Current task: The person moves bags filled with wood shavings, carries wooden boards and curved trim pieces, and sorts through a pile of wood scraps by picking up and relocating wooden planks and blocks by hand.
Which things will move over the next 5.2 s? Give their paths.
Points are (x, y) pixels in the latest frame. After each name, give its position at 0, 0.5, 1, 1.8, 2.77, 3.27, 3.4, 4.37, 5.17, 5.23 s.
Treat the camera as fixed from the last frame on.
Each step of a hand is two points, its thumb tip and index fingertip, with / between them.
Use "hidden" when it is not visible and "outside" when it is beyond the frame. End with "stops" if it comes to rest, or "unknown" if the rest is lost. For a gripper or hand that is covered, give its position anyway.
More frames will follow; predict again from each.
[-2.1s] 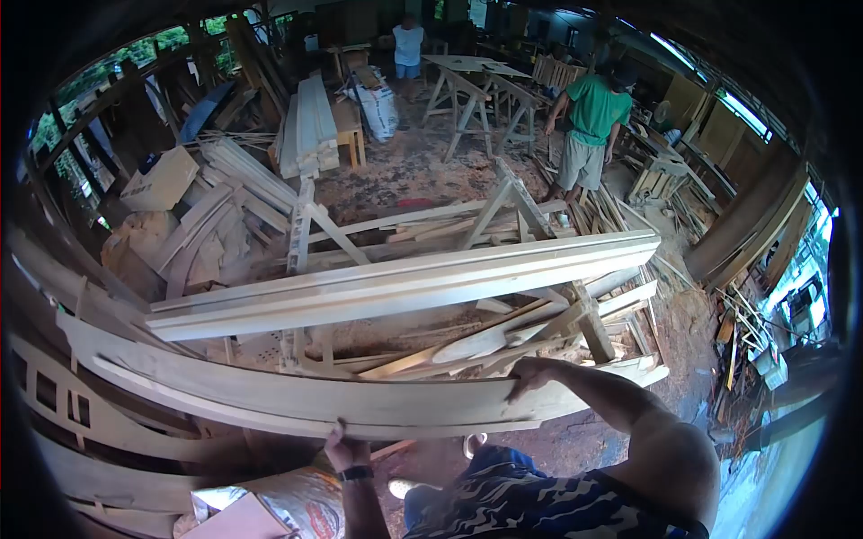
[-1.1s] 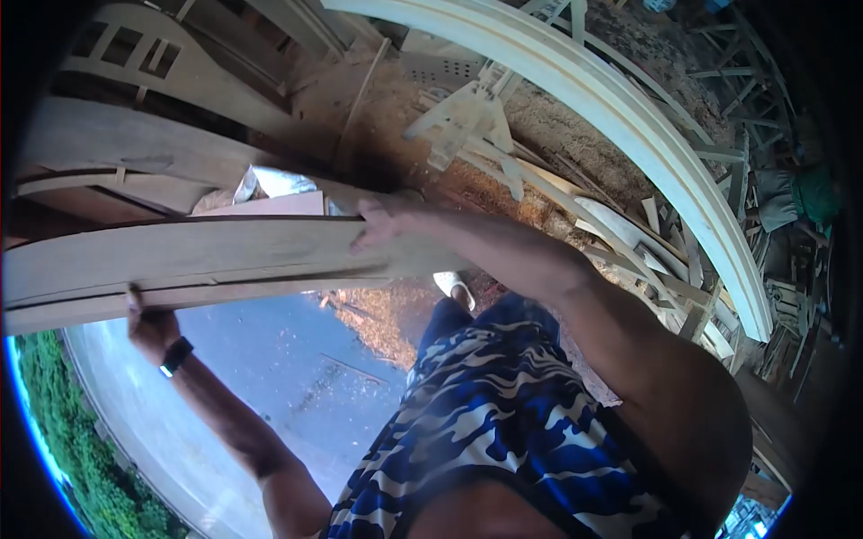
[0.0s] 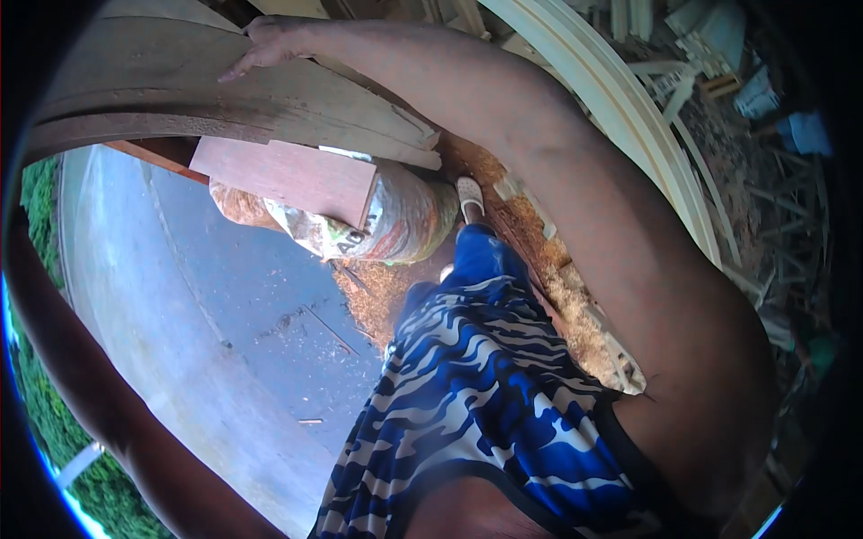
bundle of long wide boards: (169, 88) outside outside outside (205, 34) stops
right hand: (228, 85)/(241, 55) (266, 36)/(276, 24) (269, 21)/(273, 28) (390, 78)/(400, 74) (500, 137)/(505, 140) (520, 331)/(526, 341) (526, 371)/(526, 372) (524, 416)/(522, 413) (517, 462)/(511, 456) (526, 469)/(521, 463)

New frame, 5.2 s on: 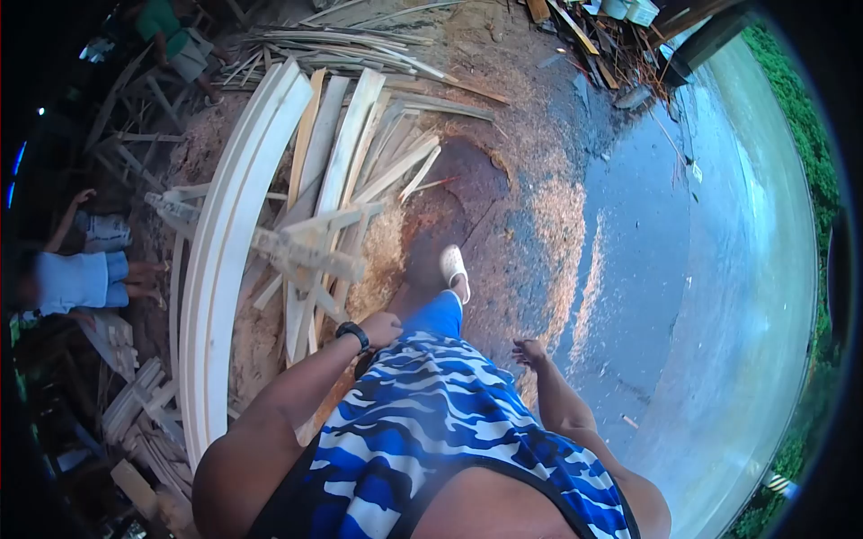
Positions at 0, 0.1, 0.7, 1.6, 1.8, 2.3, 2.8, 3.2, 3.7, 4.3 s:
left hand: (400, 332)/(396, 327) (407, 312)/(403, 308) (426, 159)/(418, 163) (268, 83)/(241, 106) (275, 72)/(250, 98) (275, 71)/(251, 97) (276, 91)/(251, 108) (276, 118)/(259, 119) (276, 103)/(263, 103) (278, 110)/(260, 132)
right hand: (514, 339)/(513, 342) (519, 315)/(518, 318) (569, 210)/(571, 220) (477, 17)/(480, 21) (466, 17)/(469, 20) (460, 11)/(463, 14) (442, 13)/(444, 15) (432, 4)/(436, 4) (408, 5)/(413, 7) (318, 14)/(322, 17)

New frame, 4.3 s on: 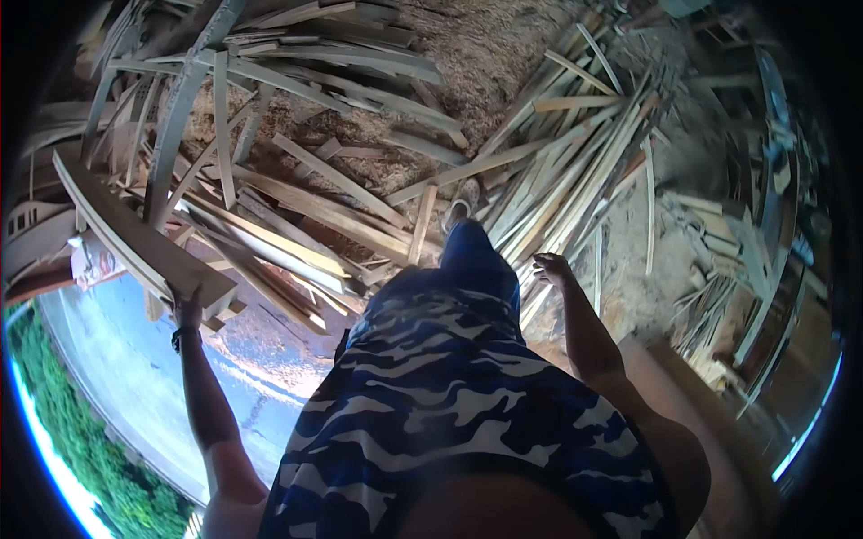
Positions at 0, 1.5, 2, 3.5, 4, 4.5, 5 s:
left hand: (200, 285)/(169, 281) (196, 295)/(166, 311) (192, 293)/(161, 311) (179, 289)/(160, 311) (189, 292)/(171, 315) (196, 321)/(185, 344) (471, 408)/(471, 408)
right hand: (535, 255)/(533, 255) (460, 75)/(468, 82) (284, 47)/(295, 42) (194, 97)/(170, 97) (188, 81)/(168, 76) (167, 305)/(139, 276) (164, 296)/(138, 278)

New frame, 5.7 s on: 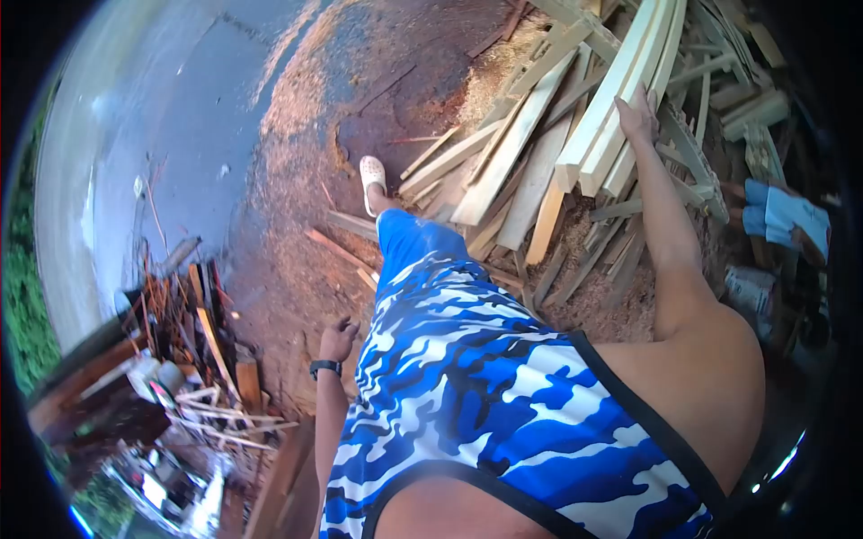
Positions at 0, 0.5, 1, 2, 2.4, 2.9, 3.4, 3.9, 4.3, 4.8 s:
stack of long curved pale beams: (641, 61) (534, 283) stops
flat pale tapered plank: hidden hidden hidden (534, 117) (469, 176) (413, 240) (367, 269) (350, 305) (348, 308) (320, 293)
left hand: (356, 323)/(347, 317) (282, 130)/(279, 128) (389, 55)/(397, 50) (486, 62)/(489, 64) (533, 102)/(511, 98) (462, 149)/(461, 154) (414, 176)/(407, 178) (409, 242)/(417, 227) (337, 259)/(347, 269) (454, 143)/(459, 137)
right hand: (616, 95)/(642, 79) (602, 86)/(631, 73) (448, 233)/(455, 242) (514, 132)/(513, 135) (441, 209)/(452, 203) (373, 229)/(380, 248) (392, 219)/(395, 219) (368, 246)/(376, 249) (353, 260)/(367, 252) (312, 254)/(318, 234)

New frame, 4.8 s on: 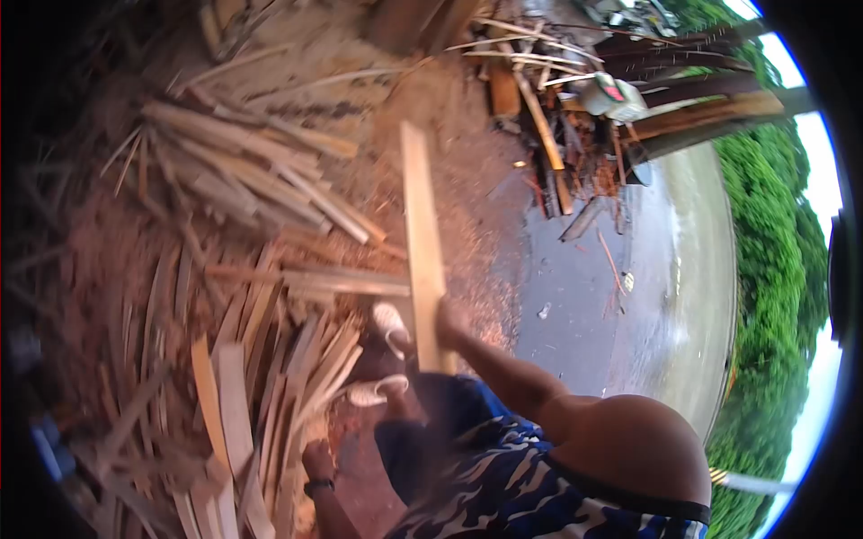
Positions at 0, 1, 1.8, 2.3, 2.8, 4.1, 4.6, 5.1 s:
flat pale tapered plank: (426, 243) (453, 186) (415, 180) (399, 170) (395, 166) (403, 173) stops
pair of narrow brown wood sticks: (330, 282) (330, 282) (311, 274) (294, 258) (291, 252) (381, 191) hidden hidden
left hand: (324, 441)/(322, 444) (350, 304)/(350, 310) (342, 274)/(342, 274) (331, 262)/(325, 258) (320, 252)/(318, 248) (337, 264)/(337, 263) (342, 308)/(338, 308) (324, 379)/(322, 373)
right hand: (441, 293)/(436, 311) (440, 224)/(436, 235) (427, 230)/(431, 241) (417, 205)/(426, 216) (400, 205)/(412, 197) (389, 231)/(393, 222) (343, 189)/(340, 178) (236, 406)/(219, 410)

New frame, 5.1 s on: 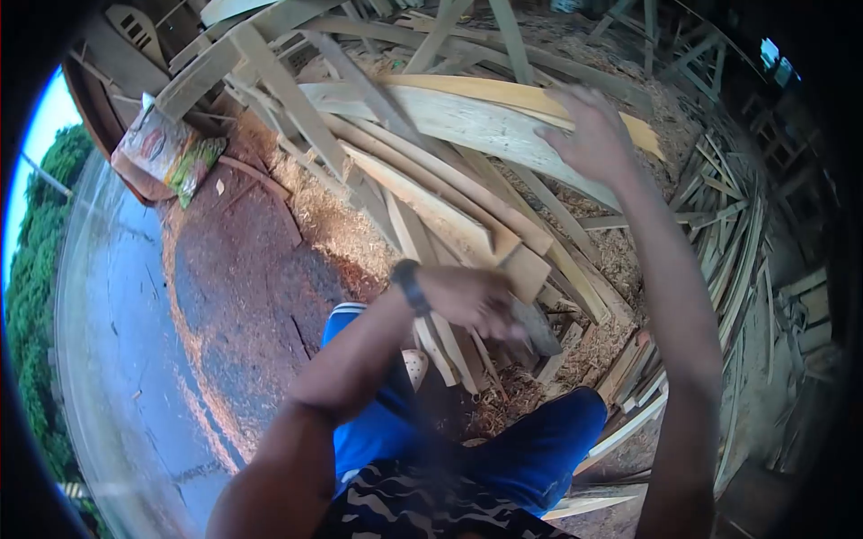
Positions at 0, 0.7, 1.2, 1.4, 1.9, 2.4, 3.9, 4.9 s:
long thin grey-brown slat: (425, 148) (383, 132) (509, 192) (581, 224) (675, 484) (610, 510) hidden hidden
stack of short tan planks: (445, 209) (437, 194) (438, 204) (449, 216) (412, 182) (402, 167) (436, 197) (442, 185)
wide whitish curved plank: (465, 124) (465, 124) (465, 124) (465, 124) (465, 124) (465, 124) (455, 121) (477, 162)
thin yellow curved wood strip: (499, 93) (499, 93) (499, 93) (499, 93) (499, 93) (499, 93) (468, 88) (488, 147)
left hand: (506, 337)/(504, 333) (393, 155)/(414, 157) (374, 155)/(402, 158) (366, 164)/(375, 171) (374, 157)/(384, 159) (365, 156)/(386, 151) (368, 156)/(394, 148) (366, 145)/(387, 146)
right hand: (550, 126)/(559, 92) (426, 143)/(413, 161) (577, 243)/(588, 250) (677, 393)/(683, 360) outside (616, 501)/(615, 523) (500, 109)/(520, 91) (391, 133)/(416, 121)

